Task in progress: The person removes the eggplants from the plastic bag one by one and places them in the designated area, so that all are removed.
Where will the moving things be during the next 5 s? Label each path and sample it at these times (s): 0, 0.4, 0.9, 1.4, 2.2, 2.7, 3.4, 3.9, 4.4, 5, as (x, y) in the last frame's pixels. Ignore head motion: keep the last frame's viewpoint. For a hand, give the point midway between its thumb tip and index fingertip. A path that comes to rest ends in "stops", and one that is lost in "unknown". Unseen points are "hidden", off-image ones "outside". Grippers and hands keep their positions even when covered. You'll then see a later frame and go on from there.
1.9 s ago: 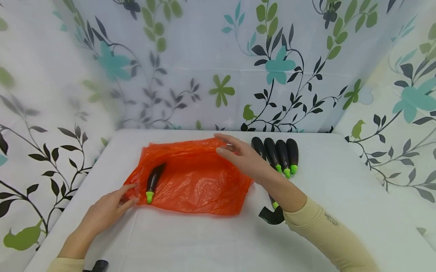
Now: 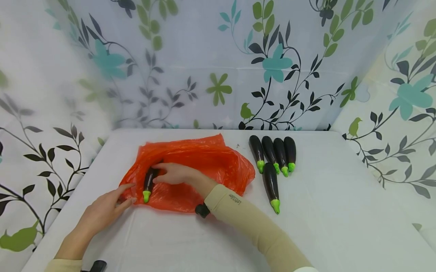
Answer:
dark purple eggplant with green stem: (150, 180) (150, 179) (149, 179) (151, 180) (150, 179) (153, 177) (172, 179) (184, 183) (196, 188) (227, 177)
right hand: (150, 174) (148, 177) (147, 177) (147, 177) (146, 176) (148, 174) (163, 177) (175, 182) (188, 186) (222, 176)

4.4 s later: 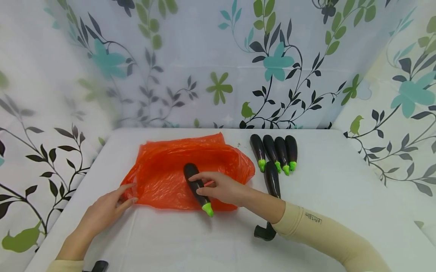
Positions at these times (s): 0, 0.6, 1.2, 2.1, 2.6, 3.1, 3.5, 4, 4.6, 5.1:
dark purple eggplant with green stem: (198, 187) (229, 177) (261, 181) (282, 178) (286, 183) (289, 186) (290, 189) stops
right hand: (190, 186) (224, 176) (255, 178) (276, 175) (279, 179) (282, 181) (283, 184) (281, 188) (281, 187) (282, 185)

